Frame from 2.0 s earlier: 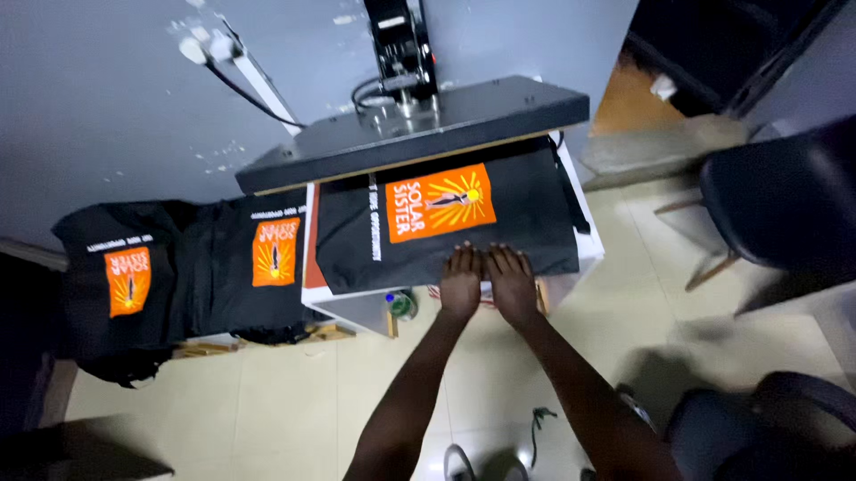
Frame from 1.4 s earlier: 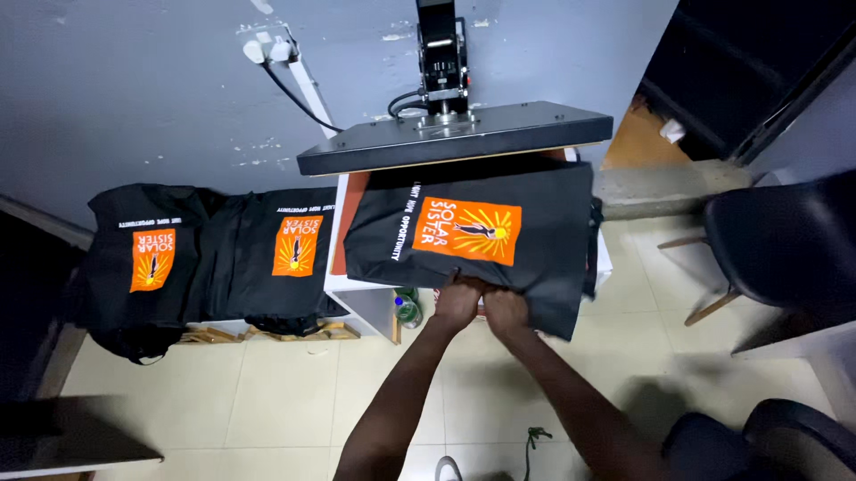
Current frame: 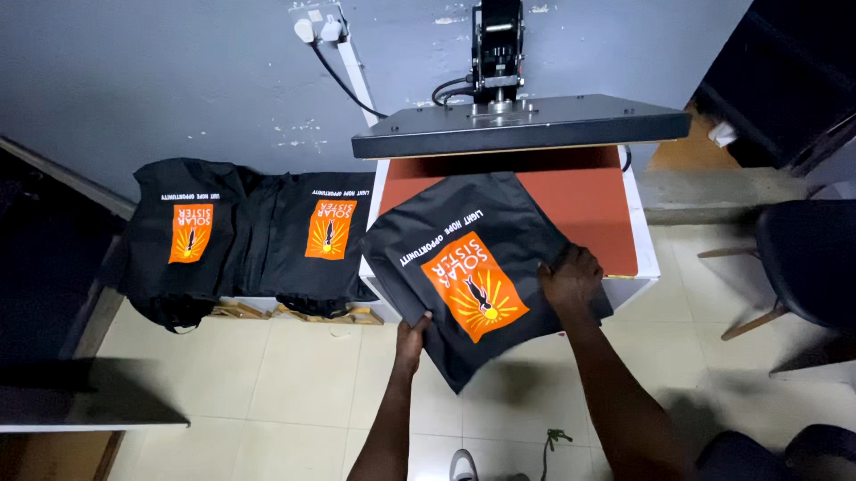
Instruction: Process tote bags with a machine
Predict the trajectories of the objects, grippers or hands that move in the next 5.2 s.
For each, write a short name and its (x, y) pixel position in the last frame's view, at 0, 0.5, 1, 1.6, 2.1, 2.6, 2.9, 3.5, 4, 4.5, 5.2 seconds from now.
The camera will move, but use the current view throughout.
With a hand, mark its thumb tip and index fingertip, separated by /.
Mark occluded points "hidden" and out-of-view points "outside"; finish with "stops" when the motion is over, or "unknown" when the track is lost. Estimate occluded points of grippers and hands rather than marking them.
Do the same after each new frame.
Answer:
black tote bag with orange logo: (475, 278) (478, 289) (467, 313) (405, 310) (300, 313) (214, 271) (147, 246) (151, 209) (163, 202) (179, 207) (192, 201)
left hand: (430, 311)/(428, 306) (420, 314)/(419, 305) (393, 311)/(395, 309) (327, 333)/(326, 328) (210, 339)/(206, 332) (113, 297)/(110, 303) (45, 260)/(43, 261) (86, 197)/(89, 201) (139, 186)/(140, 171) (170, 204)/(172, 185) (259, 211)/(269, 198)
right hand: (542, 267)/(572, 251) (553, 292)/(559, 303) (546, 293)/(544, 298) (484, 301)/(479, 282) (362, 280)/(366, 268) (280, 241)/(289, 245) (219, 221)/(219, 216) (206, 188)/(204, 189) (181, 192)/(201, 190) (193, 202)/(213, 202) (259, 231)/(275, 221)

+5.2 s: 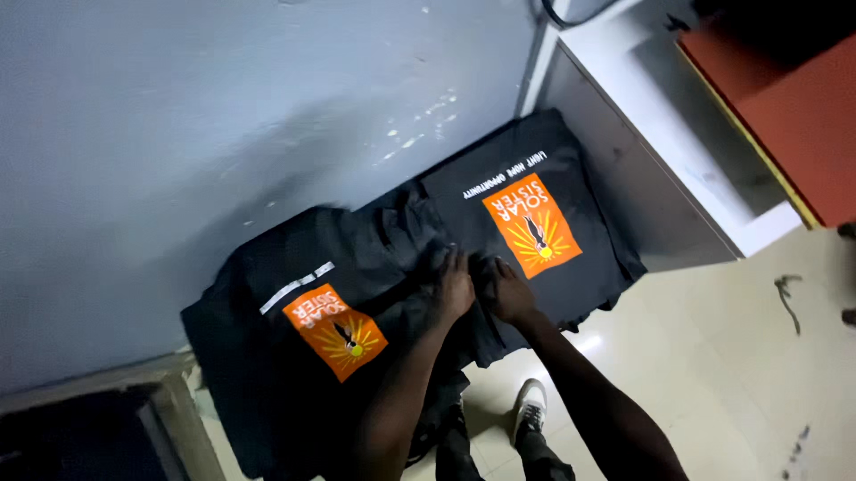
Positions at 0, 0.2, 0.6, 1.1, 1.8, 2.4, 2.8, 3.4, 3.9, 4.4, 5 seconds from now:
black tote bag with orange logo: (532, 227) (532, 227) (532, 226) (530, 234) (620, 269) outside outside outside outside outside outside
left hand: (470, 273)/(466, 246) (473, 262)/(455, 246) (476, 241)/(464, 239) (489, 207)/(467, 211) (549, 223)/(553, 193) (817, 224)/(802, 190) outside outside outside outside outside
right hand: (485, 298)/(487, 271) (478, 287)/(484, 254) (478, 279)/(487, 259) (499, 281)/(497, 271) (811, 257)/(803, 259) outside outside outside outside outside outside

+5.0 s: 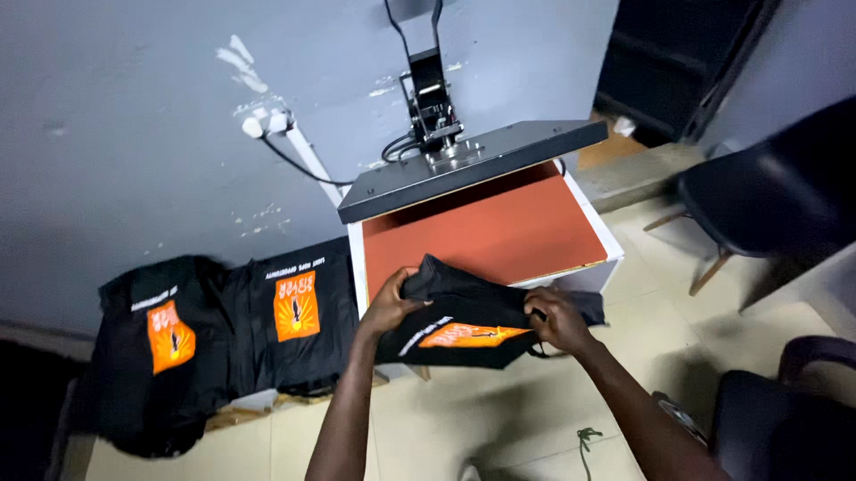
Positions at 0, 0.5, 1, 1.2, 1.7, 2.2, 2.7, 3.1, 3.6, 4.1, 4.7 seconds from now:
black tote bag with orange logo: (471, 321) (511, 336) (498, 365) (479, 372) (443, 358) (509, 298) (496, 275) (500, 283) (490, 268) (494, 275) (502, 266)
left hand: (432, 302)/(427, 277) (470, 318)/(455, 280) (438, 339)/(420, 299) (403, 346)/(383, 308) (334, 342)/(326, 341) (384, 303)/(374, 300) (389, 255)/(380, 249) (401, 265)/(393, 248) (433, 331)/(401, 327) (409, 319)/(414, 325) (403, 300)/(401, 302)
right hand: (528, 311)/(525, 312) (536, 328)/(510, 310) (498, 361)/(498, 351) (487, 374)/(486, 358) (533, 300)/(520, 279) (595, 236)/(607, 237) (561, 198)/(564, 200) (539, 232)/(543, 214) (547, 235)/(545, 215) (590, 252)/(614, 246) (601, 245)/(612, 261)

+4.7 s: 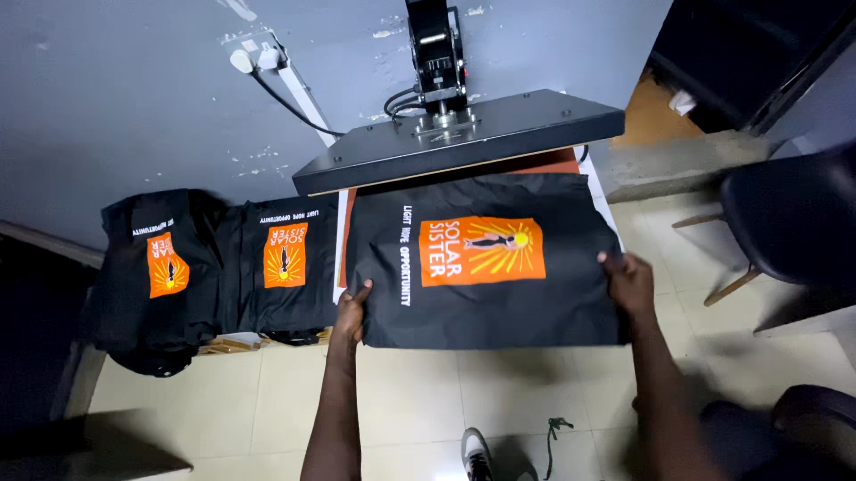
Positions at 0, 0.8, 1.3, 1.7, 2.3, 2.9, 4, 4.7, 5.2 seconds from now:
black tote bag with orange logo: (484, 261) (503, 244) (460, 234) (471, 232) (472, 230) (480, 222) (479, 223) (479, 281) (479, 281)
left hand: (372, 280)/(371, 280) (396, 261)/(392, 263) (356, 259)/(356, 264) (375, 262)/(365, 266) (371, 274)/(368, 290) (377, 266)/(363, 271) (407, 286)/(387, 263) (477, 266)/(486, 233) outside
right hand: (601, 256)/(611, 276) (622, 248)/(629, 232) (560, 206)/(573, 192) (588, 258)/(611, 268) (599, 252)/(610, 258) (609, 247)/(617, 251) (556, 254)/(579, 236) (478, 238)/(473, 225) outside

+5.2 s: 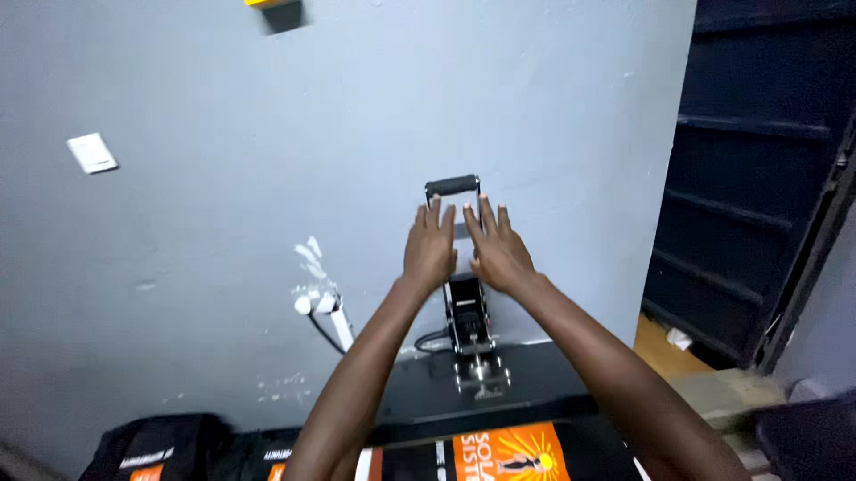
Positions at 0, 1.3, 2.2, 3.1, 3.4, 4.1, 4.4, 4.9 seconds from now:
black heat press lid with lever handle: (481, 385) (489, 447) stops
left hand: (452, 249)/(451, 205) (490, 468)/(479, 466) outside outside outside outside outside outside
right hand: (476, 258)/(466, 207) (495, 469)/(511, 461) outside outside outside stops

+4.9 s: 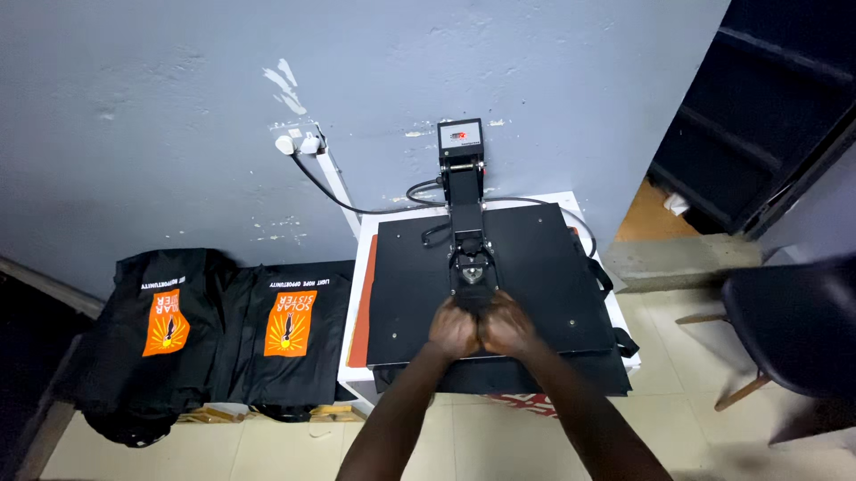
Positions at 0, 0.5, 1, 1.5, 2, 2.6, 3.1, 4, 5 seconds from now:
black heat press lid with lever handle: (481, 282) (475, 278) (474, 280) (476, 289) (480, 292) (467, 272) (464, 229) (466, 221) (466, 221)
left hand: (484, 336)/(479, 314) (480, 298)/(458, 267) (470, 271)/(444, 265) (464, 241)/(463, 271) (467, 244)/(462, 266) (463, 171)/(475, 176) outside (458, 79)/(452, 38) (521, 372)/(523, 344)
right hand: (478, 329)/(484, 326) (467, 321)/(458, 286) (470, 289)/(483, 259) (469, 243)/(479, 274) (459, 239)/(480, 262) (440, 218)/(462, 213) (458, 28)/outside (460, 76)/(456, 37) (544, 385)/(531, 353)

